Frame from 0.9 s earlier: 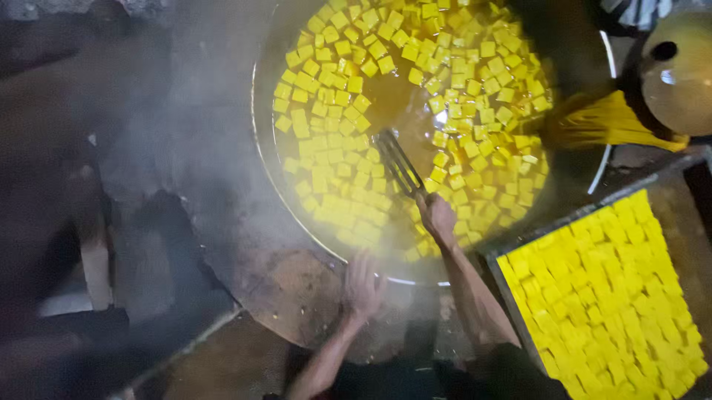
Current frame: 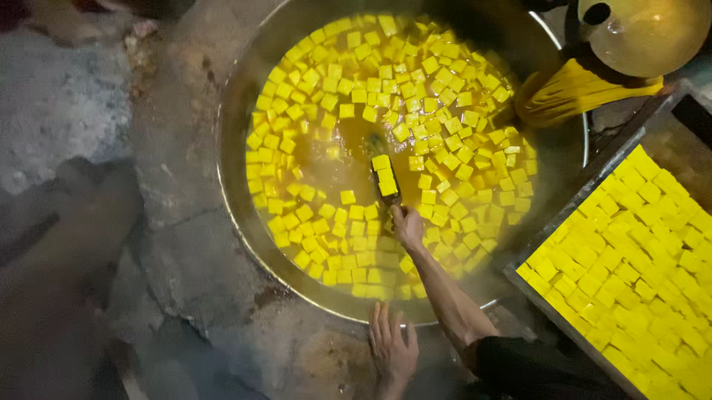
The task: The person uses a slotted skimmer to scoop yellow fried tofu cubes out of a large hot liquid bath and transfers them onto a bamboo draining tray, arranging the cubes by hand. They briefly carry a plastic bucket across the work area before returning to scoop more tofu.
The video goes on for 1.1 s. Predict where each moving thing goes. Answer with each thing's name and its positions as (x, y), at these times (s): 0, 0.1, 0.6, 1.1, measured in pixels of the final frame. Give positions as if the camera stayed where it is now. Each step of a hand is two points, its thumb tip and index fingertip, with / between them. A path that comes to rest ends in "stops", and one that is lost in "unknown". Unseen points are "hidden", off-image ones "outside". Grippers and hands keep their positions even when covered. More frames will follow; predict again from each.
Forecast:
long narrow slotted skimmer: (385, 181) (384, 171) (410, 88) (610, 160)
row of yellow tofu cubes: (384, 176) (383, 165) (412, 80) (610, 150)
left hand: (409, 327)/(397, 313) (406, 330)/(396, 313) (399, 320)/(388, 306) (432, 323)/(424, 307)
right hand: (389, 201)/(394, 209) (384, 188)/(386, 202) (400, 128)/(396, 135) (631, 227)/(621, 229)

